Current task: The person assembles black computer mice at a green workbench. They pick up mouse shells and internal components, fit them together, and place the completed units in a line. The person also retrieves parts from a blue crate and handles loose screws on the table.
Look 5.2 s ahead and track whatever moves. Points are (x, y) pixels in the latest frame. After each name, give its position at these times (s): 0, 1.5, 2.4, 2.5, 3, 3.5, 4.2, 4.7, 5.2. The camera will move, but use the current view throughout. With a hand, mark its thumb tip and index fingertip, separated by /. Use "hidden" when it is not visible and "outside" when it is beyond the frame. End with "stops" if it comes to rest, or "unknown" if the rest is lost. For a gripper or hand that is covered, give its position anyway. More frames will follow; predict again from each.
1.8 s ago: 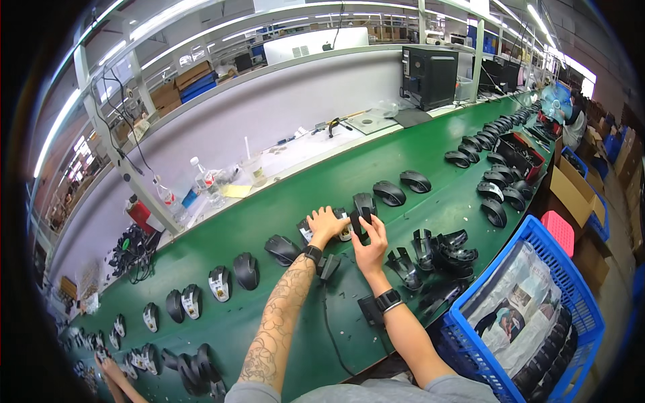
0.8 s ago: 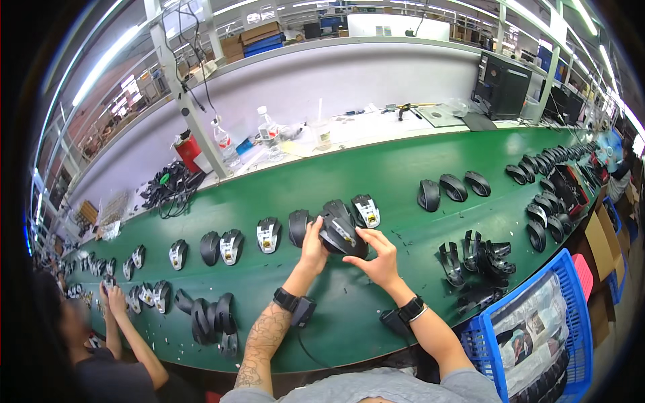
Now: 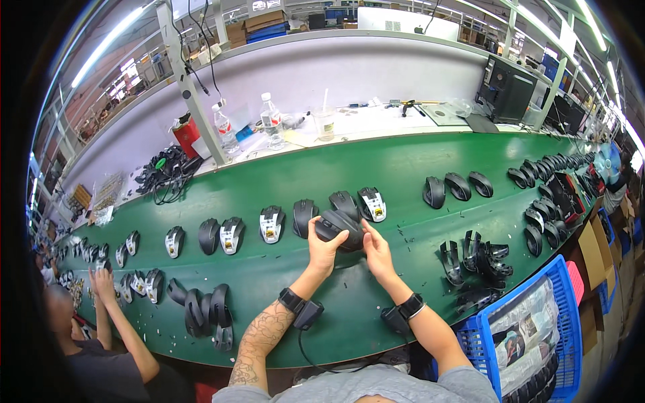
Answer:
black mouse top shell: (341, 228) (346, 227) (418, 205) (423, 194) stops
mouse body with internals: (339, 235) (343, 233) (419, 209) (423, 198) stops
black mouse top shell: (451, 263) (451, 263) (451, 263) (451, 267) (453, 235) (386, 227) (386, 215) (423, 205) (432, 205)
mouse body with internals: (372, 204) (372, 204) (372, 204) (372, 204) (372, 204) (372, 204) (372, 204) (372, 204) (404, 190)
left hand: (346, 233)/(326, 219) (319, 214)/(343, 236) (433, 255)/(438, 239) (444, 257)/(449, 242) (437, 213)/(440, 205) (371, 203)/(365, 189) (377, 202)/(378, 210) (401, 192)/(381, 181) (401, 197)/(389, 178)
right hand: (361, 236)/(359, 226) (357, 246)/(361, 230) (409, 219)/(421, 211) (407, 221)/(419, 213) (416, 214)/(415, 209) (395, 224)/(376, 220) (380, 229)/(393, 203) (413, 211)/(431, 196) (419, 210)/(431, 201)

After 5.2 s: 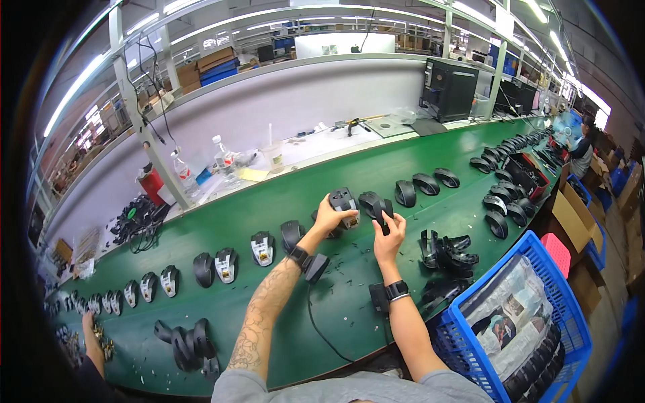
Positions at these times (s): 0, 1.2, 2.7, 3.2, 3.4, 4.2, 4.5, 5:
black mouse top shell: (384, 215) (299, 246) (311, 245) (327, 229) (335, 224) (375, 207) stops
mouse body with internals: (344, 206) (292, 253) (307, 251) (324, 235) (332, 228) (375, 211) stops
black mouse top shell: (428, 249) (428, 249) (428, 249) (428, 249) (428, 249) (432, 247) (432, 248) (415, 268)
left hand: (355, 212)/(342, 196) (315, 253)/(296, 240) (290, 238)/(308, 244) (329, 238)/(335, 250) (336, 234)/(341, 246) (424, 269)/(428, 260) (422, 266)/(422, 264) (420, 261)/(418, 256)
right hand: (374, 222)/(384, 211) (314, 262)/(318, 238) (324, 254)/(328, 244) (339, 241)/(344, 234) (345, 238)/(354, 226) (374, 231)/(373, 219) stops

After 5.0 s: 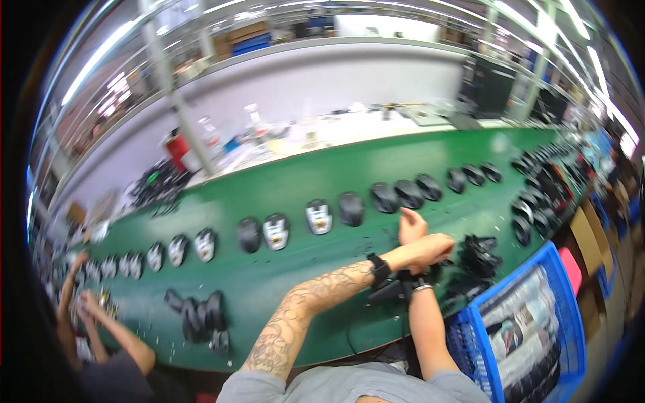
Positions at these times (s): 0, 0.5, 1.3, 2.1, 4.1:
black mouse top shell: (441, 262) (446, 243) (389, 186) (364, 220) (334, 235)
mouse body with internals: (319, 216) (319, 216) (319, 216) (319, 216) (325, 238)
left hand: (447, 256)/(446, 250) (448, 279)/(458, 273) (393, 199)/(392, 193) (364, 215)/(362, 221) (313, 221)/(329, 220)
right hand: (402, 217)/(404, 208) (405, 216)/(405, 208) (417, 202)/(393, 202) (361, 236)/(373, 209) (336, 252)/(347, 226)

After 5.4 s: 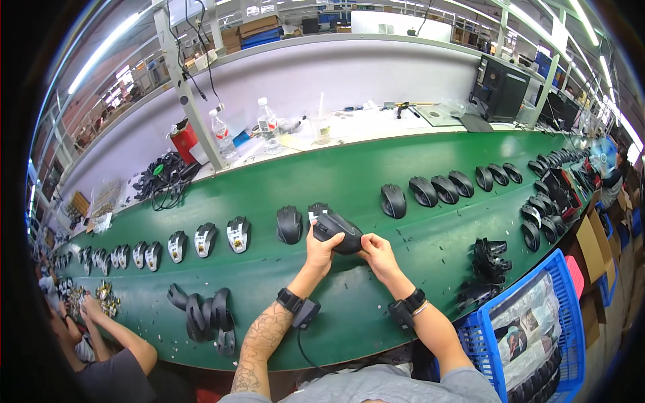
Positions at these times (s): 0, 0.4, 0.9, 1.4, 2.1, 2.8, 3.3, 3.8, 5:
black mouse top shell: (339, 232) (342, 236) (346, 235) (376, 218) (380, 205) stops
mouse body with internals: (337, 238) (341, 242) (344, 241) (373, 222) (380, 209) stops
black mouse top shell: hidden (475, 295) (475, 295) (475, 295) (473, 296) (468, 240) (365, 231) (386, 219) (352, 234)
mouse body with internals: (317, 213) (317, 213) (317, 213) (317, 213) (317, 213) (317, 213) (317, 213) (317, 213) (342, 231)
left hand: (344, 234)/(332, 219) (328, 226)/(335, 223) (321, 221)/(343, 228) (331, 225)/(351, 237) (453, 300)/(465, 289) (450, 229)/(451, 232) (354, 222)/(357, 223) (361, 206)/(355, 203) (330, 219)/(342, 218)
right hand: (364, 235)/(359, 242) (363, 236)/(359, 242) (354, 248)/(363, 229) (372, 229)/(389, 221) (375, 231)/(380, 215) (376, 228)/(380, 217) (357, 245)/(370, 212) (376, 230)/(392, 208) (350, 253)/(363, 224)

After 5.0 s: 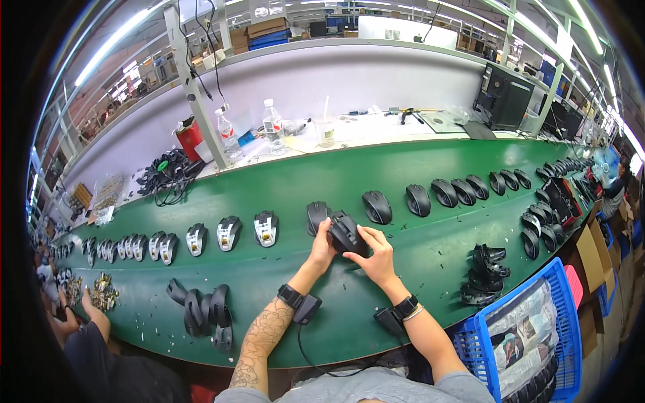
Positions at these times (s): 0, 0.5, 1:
left hand: (329, 220)/(341, 219) (354, 239)/(338, 220) (351, 238)/(339, 219)
right hand: (347, 254)/(361, 226) (350, 252)/(358, 222) (368, 236)/(363, 238)

